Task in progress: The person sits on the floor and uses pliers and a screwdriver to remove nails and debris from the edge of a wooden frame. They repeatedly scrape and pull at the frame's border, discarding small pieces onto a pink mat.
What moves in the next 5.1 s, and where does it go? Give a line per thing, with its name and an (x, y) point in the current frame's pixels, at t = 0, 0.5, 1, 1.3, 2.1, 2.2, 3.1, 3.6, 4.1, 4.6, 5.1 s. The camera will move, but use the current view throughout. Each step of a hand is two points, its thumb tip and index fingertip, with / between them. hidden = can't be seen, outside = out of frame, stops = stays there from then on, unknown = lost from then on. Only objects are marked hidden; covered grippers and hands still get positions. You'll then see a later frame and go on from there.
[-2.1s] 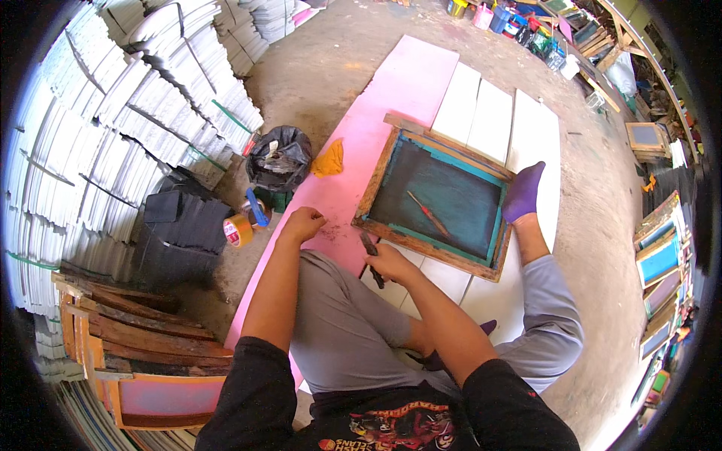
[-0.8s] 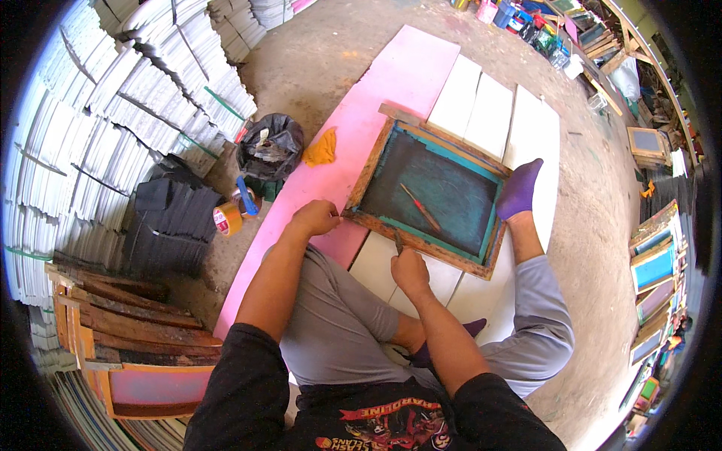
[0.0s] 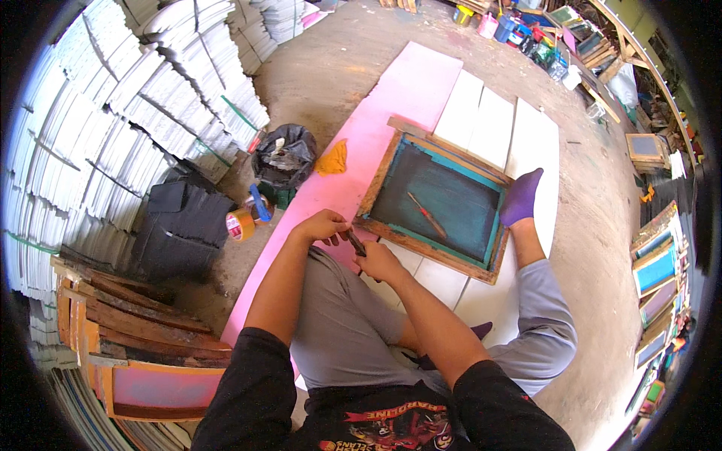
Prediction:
black-handled pliers: (360, 249) (351, 248) (405, 266) (405, 262) (403, 260) (404, 260) (347, 246) (404, 266) (408, 262) (405, 258) (393, 259)
left hand: (349, 226)/(347, 233) (336, 222)/(331, 229) stops
right hand: (357, 259)/(366, 258) (342, 250)/(348, 252) (399, 267)/(408, 269) (399, 264)/(408, 266) (401, 265)/(406, 266) (401, 265)/(406, 266) (343, 254)/(347, 253) (398, 264)/(401, 267) (401, 259)/(399, 265) (400, 261)/(405, 273) (391, 265)/(399, 266)

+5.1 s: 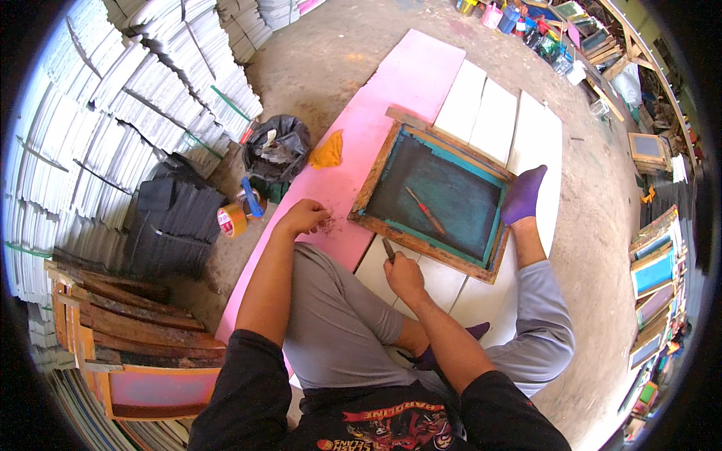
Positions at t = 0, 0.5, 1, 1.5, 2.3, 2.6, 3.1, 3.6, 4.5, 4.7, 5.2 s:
black-handled pliers: (390, 255) (343, 238) (361, 248) (402, 257) (400, 252) (399, 250) (381, 251) (341, 239) (395, 255) (399, 254) (394, 249)
right hand: (388, 262)/(396, 263) (336, 240)/(339, 243) (356, 243)/(355, 248) (400, 251)/(394, 255) (396, 257)/(399, 265) (395, 256)/(398, 264) (376, 258)/(387, 260) (332, 242)/(339, 246) (388, 257)/(393, 260) (391, 253)/(395, 257) (391, 257)/(397, 264)

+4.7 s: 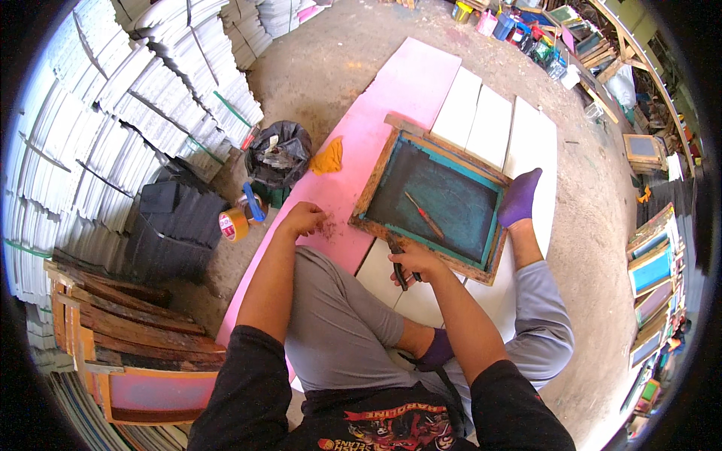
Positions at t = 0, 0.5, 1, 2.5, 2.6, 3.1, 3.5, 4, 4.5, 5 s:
black-handled pliers: (398, 257) (393, 253) (400, 258) (360, 250) (380, 258) (399, 258) (411, 256) (395, 250) (360, 249) (346, 246)
right hand: (390, 257)/(395, 261) (390, 260)/(396, 268) (393, 263)/(396, 272) (353, 255)/(355, 257) (371, 258)/(372, 262) (391, 255)/(390, 261) (397, 247)/(398, 258) (394, 258)/(400, 259) (360, 259)/(369, 254) (340, 255)/(342, 250)

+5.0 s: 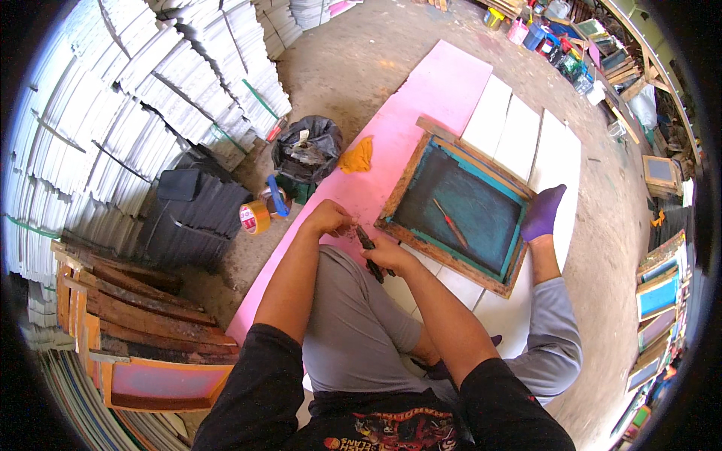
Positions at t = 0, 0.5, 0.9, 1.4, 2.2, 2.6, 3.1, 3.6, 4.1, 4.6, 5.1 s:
black-handled pliers: (368, 248) (419, 265) (424, 265) (424, 264) (410, 255) (415, 262) (420, 262) (423, 263) (419, 264) (410, 263) (364, 241)
right hand: (362, 256)/(364, 252) (413, 260)/(409, 266) (420, 257)/(413, 264) (417, 262)/(419, 267) (409, 263)/(412, 266) (406, 264)/(411, 272) (411, 262)/(415, 267) (419, 260)/(417, 265) (415, 260)/(411, 270) (404, 269)/(412, 273) (358, 243)/(360, 244)

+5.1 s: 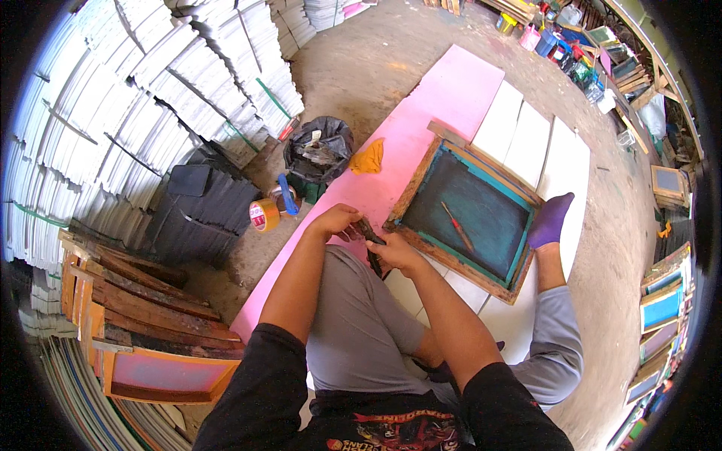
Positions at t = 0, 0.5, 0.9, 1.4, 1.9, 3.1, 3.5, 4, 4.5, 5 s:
black-handled pliers: (372, 242) (413, 266) (425, 265) (426, 263) (420, 260) (375, 250) (418, 266) (420, 261) (418, 256) (414, 258)
right hand: (367, 244)/(369, 245) (408, 262)/(407, 268) (423, 259)/(420, 260) (419, 264)/(422, 272) (413, 267)/(417, 276) (368, 252)/(375, 262) (412, 265)/(414, 273) (411, 257)/(414, 264) stops

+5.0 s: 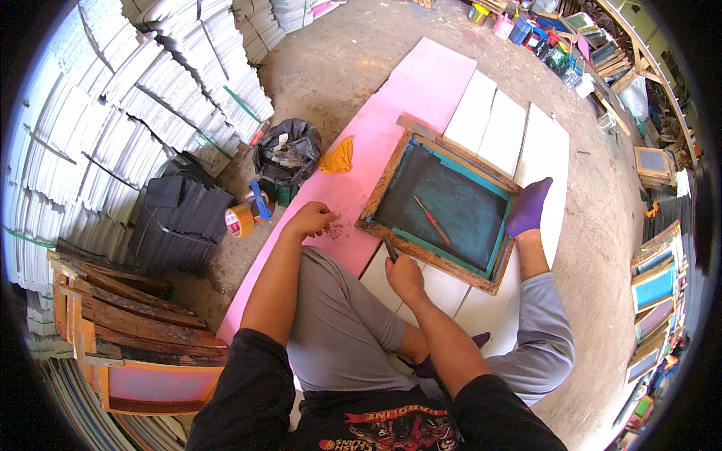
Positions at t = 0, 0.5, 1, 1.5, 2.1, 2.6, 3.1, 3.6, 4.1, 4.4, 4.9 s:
black-handled pliers: (393, 254) (379, 256) (350, 241) (358, 251) (395, 261) (397, 260) (392, 252) (392, 252) (354, 241) (347, 238) (347, 243)
right hand: (388, 260)/(398, 263) (375, 263)/(385, 265) (342, 249)/(345, 246) (352, 252)/(357, 261) (395, 248)/(388, 260) (393, 252)/(392, 264) (386, 255)/(389, 265) (386, 255)/(394, 263) (349, 249)/(353, 245) (341, 243)/(341, 241) (340, 243)/(341, 250)

